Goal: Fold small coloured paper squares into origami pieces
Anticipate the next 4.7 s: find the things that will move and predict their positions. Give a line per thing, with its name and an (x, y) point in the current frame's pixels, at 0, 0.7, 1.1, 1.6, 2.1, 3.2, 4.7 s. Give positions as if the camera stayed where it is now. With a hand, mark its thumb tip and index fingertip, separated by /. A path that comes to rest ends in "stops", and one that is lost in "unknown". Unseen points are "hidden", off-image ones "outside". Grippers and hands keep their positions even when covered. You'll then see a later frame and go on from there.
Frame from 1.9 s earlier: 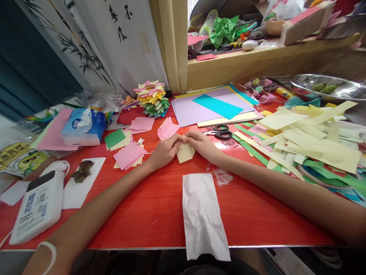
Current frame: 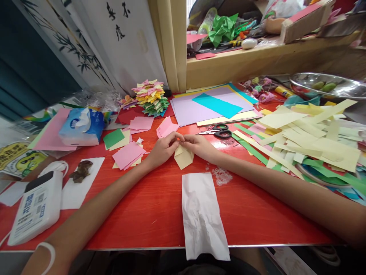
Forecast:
pale yellow folded paper square: (184, 156) (183, 151) (184, 149) (184, 148) (181, 143) (182, 146) (179, 134)
left hand: (179, 142)/(183, 142) (180, 140)/(183, 138) (179, 140)/(184, 134) (180, 139)/(184, 135) (175, 135)/(179, 134) (183, 140)/(183, 137) (171, 131)/(165, 125)
right hand: (183, 143)/(179, 148) (184, 138)/(182, 143) (185, 135)/(184, 141) (186, 135)/(184, 140) (185, 135)/(186, 139) (184, 139)/(184, 145) (188, 131)/(187, 135)

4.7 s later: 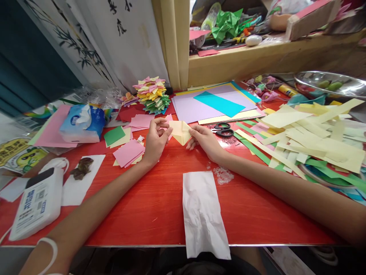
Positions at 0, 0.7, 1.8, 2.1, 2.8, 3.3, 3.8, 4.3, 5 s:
pale yellow folded paper square: (181, 132) (180, 132) (183, 137) (184, 138) (186, 141) (187, 143) (187, 144) (187, 148) (187, 149)
left hand: (172, 128)/(166, 123) (177, 133)/(177, 124) (176, 134)/(180, 127) (176, 134)/(181, 128) (178, 137)/(185, 133) (181, 138)/(187, 133) (182, 140)/(188, 135) (183, 143)/(187, 141) (185, 143)/(186, 143)
right hand: (189, 130)/(188, 133) (188, 128)/(184, 134) (188, 130)/(184, 132) (190, 130)/(185, 130) (189, 130)/(188, 132) (189, 129)/(187, 131) (188, 130)/(187, 132) (188, 135)/(184, 137) (189, 137)/(183, 139)

